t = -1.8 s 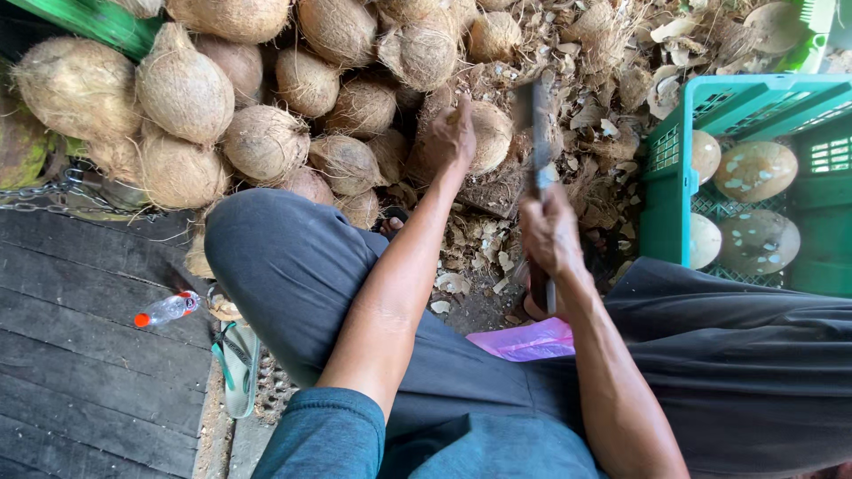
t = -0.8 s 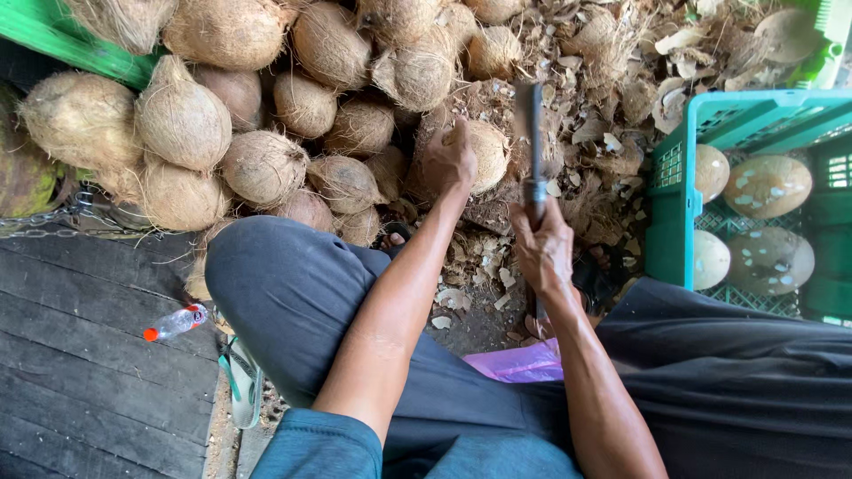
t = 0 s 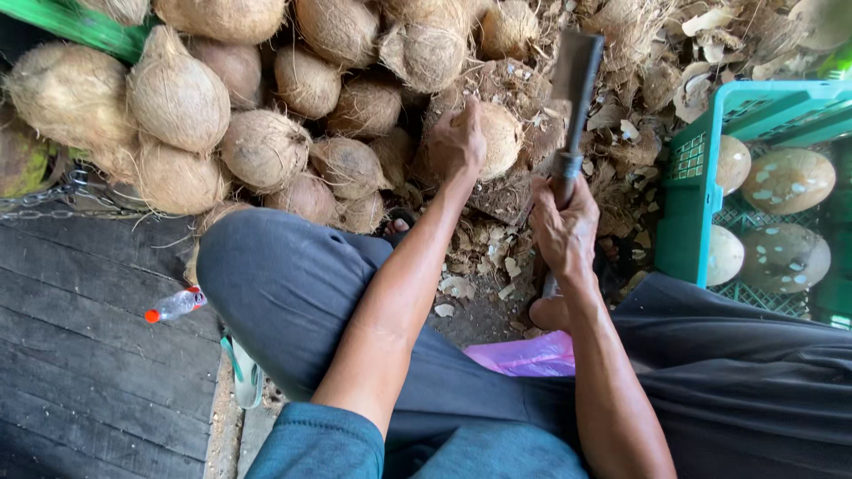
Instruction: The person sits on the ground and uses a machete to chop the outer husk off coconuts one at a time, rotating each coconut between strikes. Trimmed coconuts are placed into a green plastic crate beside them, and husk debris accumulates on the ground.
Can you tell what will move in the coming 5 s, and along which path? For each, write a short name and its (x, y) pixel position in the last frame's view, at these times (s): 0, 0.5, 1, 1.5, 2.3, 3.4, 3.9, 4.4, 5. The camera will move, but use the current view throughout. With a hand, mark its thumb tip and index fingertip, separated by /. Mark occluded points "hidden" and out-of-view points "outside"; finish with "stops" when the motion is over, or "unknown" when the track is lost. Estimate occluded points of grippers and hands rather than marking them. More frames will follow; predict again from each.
machete with a wooden handle: (570, 149) (553, 173) (599, 153) (548, 174) (531, 177) (535, 185) (543, 187) (575, 155) (528, 172)
left hand: (467, 91)/(469, 116) (465, 100)/(467, 123) (465, 96)/(468, 120) (473, 97)/(477, 122) (471, 91)/(475, 124) (482, 94)/(471, 110) (494, 101)/(490, 121) (465, 98)/(467, 123) (464, 98)/(462, 109)
right hand: (535, 191)/(540, 199) (531, 196)/(534, 209) (553, 191)/(554, 186) (515, 193)/(524, 209) (523, 200)/(526, 209) (517, 206)/(531, 229) (516, 206)/(526, 224) (532, 188)/(539, 212) (509, 198)/(525, 221)

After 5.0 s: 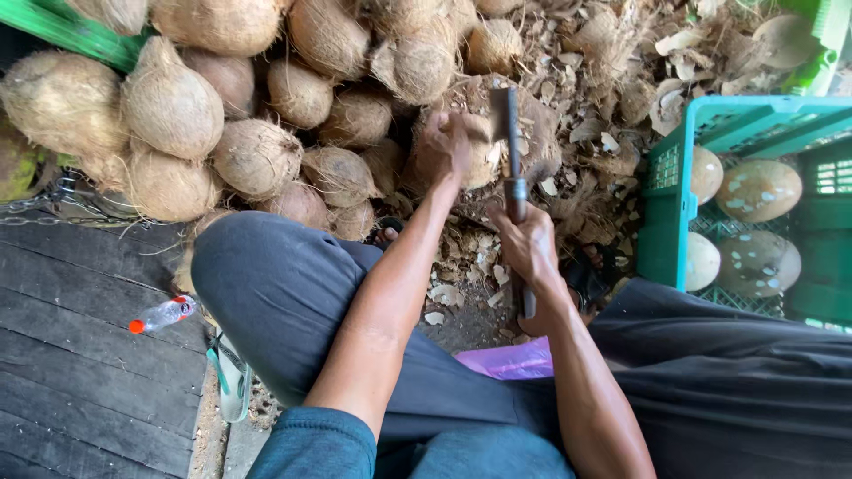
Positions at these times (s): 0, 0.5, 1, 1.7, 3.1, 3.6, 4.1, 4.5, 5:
machete with a wooden handle: (514, 181) (551, 159) (524, 192) (517, 187) (556, 166) (520, 193) (530, 186) (563, 169) (575, 169)
left hand: (452, 111)/(450, 121) (464, 108)/(456, 125) (464, 110)/(438, 117) (454, 117)/(459, 133) (461, 114)/(461, 137) (464, 107)/(461, 133) (468, 116)/(462, 129) (458, 114)/(442, 127) (457, 118)/(460, 134)
right hand: (496, 206)/(512, 228) (514, 195)/(518, 212) (506, 209)/(515, 218) (497, 209)/(505, 227) (520, 193)/(528, 214) (501, 202)/(512, 221) (508, 203)/(513, 208) (533, 196)/(540, 203) (527, 193)/(526, 211)

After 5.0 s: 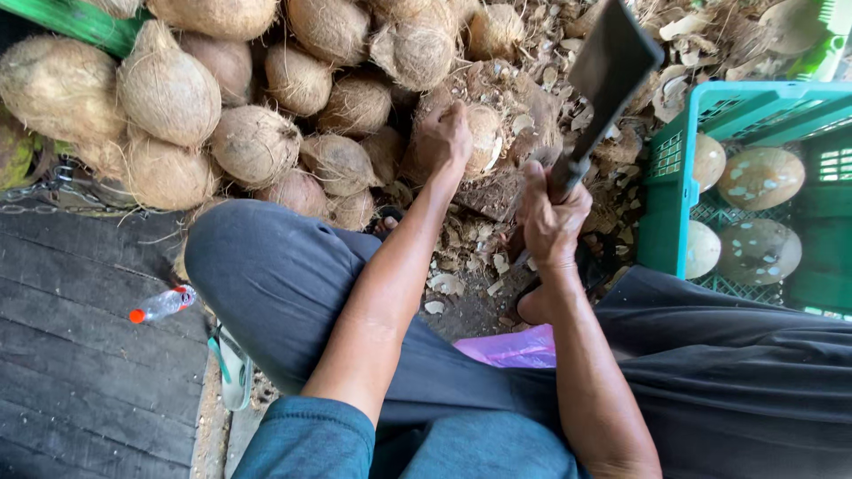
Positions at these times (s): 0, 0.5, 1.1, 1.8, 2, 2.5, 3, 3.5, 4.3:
machete with a wooden handle: (578, 152) (525, 177) (538, 166) (514, 175) (532, 167) (535, 169) (514, 171) (518, 164) (522, 168)
left hand: (456, 101)/(459, 118) (456, 90)/(458, 106) (460, 101)/(454, 113) (457, 101)/(457, 122) (465, 104)/(458, 119) (470, 101)/(457, 92) (453, 102)/(457, 114) (450, 108)/(454, 127) (456, 111)/(458, 130)
right hand: (528, 177)/(527, 195) (504, 195)/(506, 209) (503, 183)/(510, 202) (502, 188)/(510, 201) (510, 186)/(509, 192) (508, 191)/(516, 192) (496, 186)/(502, 201) stops

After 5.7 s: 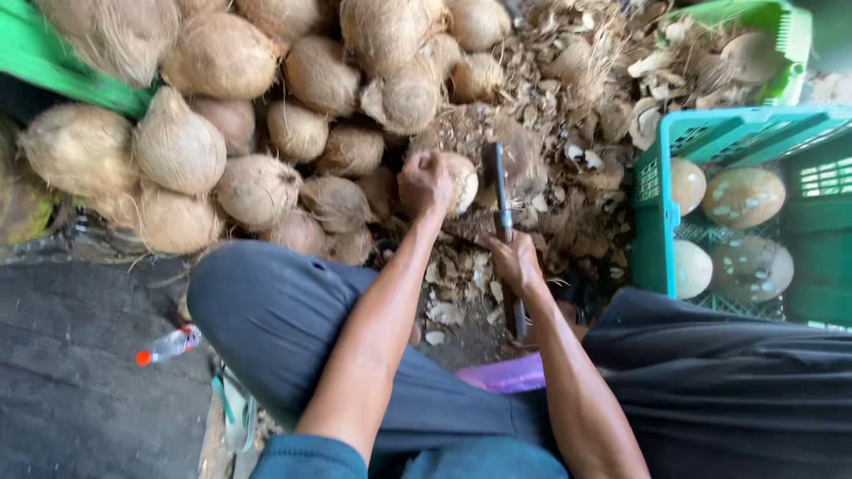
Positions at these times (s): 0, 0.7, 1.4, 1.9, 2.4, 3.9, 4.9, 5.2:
machete with a wooden handle: (505, 218) (502, 226) (487, 219) (568, 196) (541, 185) (506, 205) (498, 204) (502, 199)
partly shelled coconut: (446, 184) (443, 180) (416, 171) (448, 186) (452, 176) stops
left hand: (439, 143)/(440, 159) (474, 167)/(437, 134) (416, 156)/(394, 152) (472, 168)/(440, 141) (454, 138)/(449, 149) (444, 135)/(447, 153) (435, 134)/(442, 154) (443, 143)/(440, 149)
right hand: (485, 233)/(492, 243) (479, 231)/(484, 248) (490, 234)/(498, 239) (541, 221)/(549, 221) (510, 214)/(511, 222) (493, 227)/(500, 244) (491, 220)/(498, 238) (487, 211)/(493, 223)

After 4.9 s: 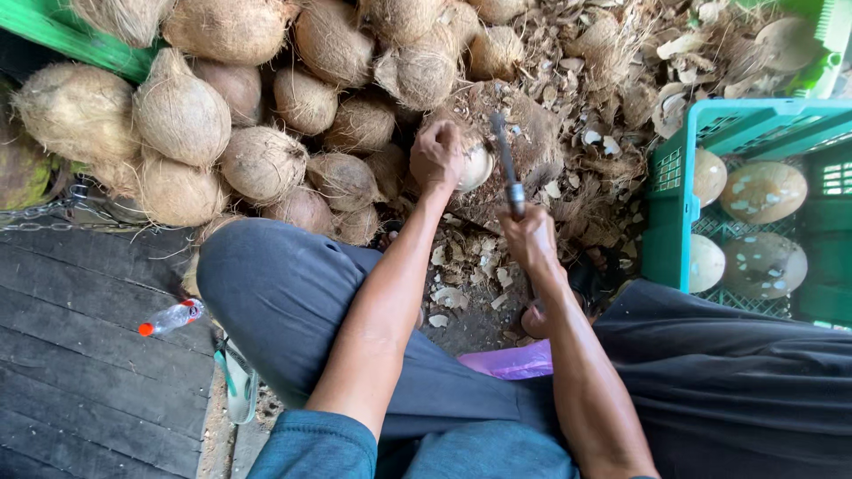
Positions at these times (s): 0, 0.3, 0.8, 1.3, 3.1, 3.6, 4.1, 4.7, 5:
machete with a wooden handle: (513, 189) (519, 184) (516, 194) (538, 175) (530, 177) (524, 179) (522, 192) (509, 197) (524, 187)
left hand: (451, 111)/(456, 134) (458, 121)/(455, 129) (459, 122)/(454, 125) (464, 122)/(458, 122) (460, 122)/(459, 124) (462, 123)/(457, 126) (474, 133)/(444, 116) (469, 135)/(448, 131) (467, 137)/(445, 130)
right hand: (504, 206)/(511, 224) (502, 196)/(507, 209) (505, 211)/(512, 228) (514, 196)/(525, 210) (500, 201)/(510, 221) (497, 202)/(507, 223) (499, 208)/(505, 222) (494, 214)/(500, 228) (497, 202)/(507, 222)

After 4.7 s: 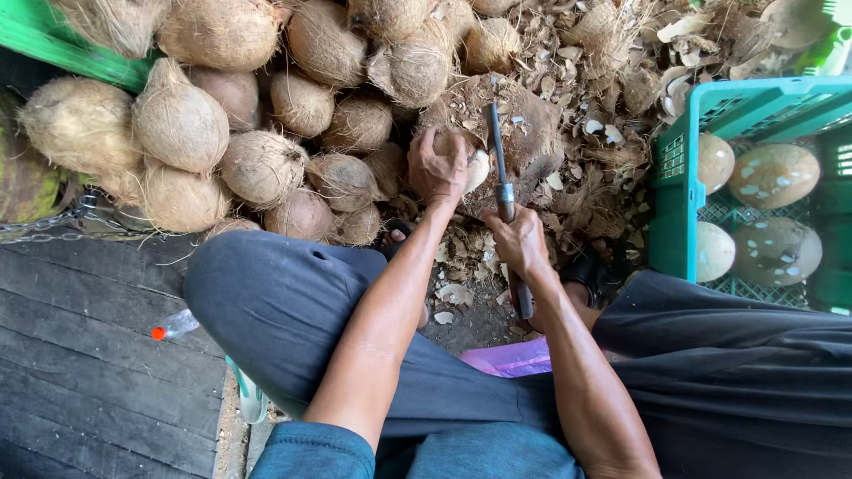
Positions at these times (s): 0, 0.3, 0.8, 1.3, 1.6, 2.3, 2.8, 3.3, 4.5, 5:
machete with a wooden handle: (505, 192) (519, 180) (535, 182) (513, 192) (530, 195) (520, 201) (564, 173) (564, 164) (522, 183) (529, 190)
left hand: (463, 130)/(442, 127) (461, 132)/(439, 126) (477, 133)/(457, 125) (477, 126)/(457, 136) (470, 131)/(456, 131) (476, 122)/(458, 120) (473, 127)/(446, 125) (463, 118)/(461, 136) (463, 116)/(462, 128) (467, 122)/(468, 138)
right hand: (490, 209)/(497, 223) (493, 196)/(504, 216) (509, 200)/(517, 213) (501, 208)/(508, 226) (505, 218)/(513, 231) (500, 222)/(509, 236) (539, 189)/(544, 197) (525, 196)/(527, 212) (509, 210)/(515, 226) (509, 204)/(513, 217)

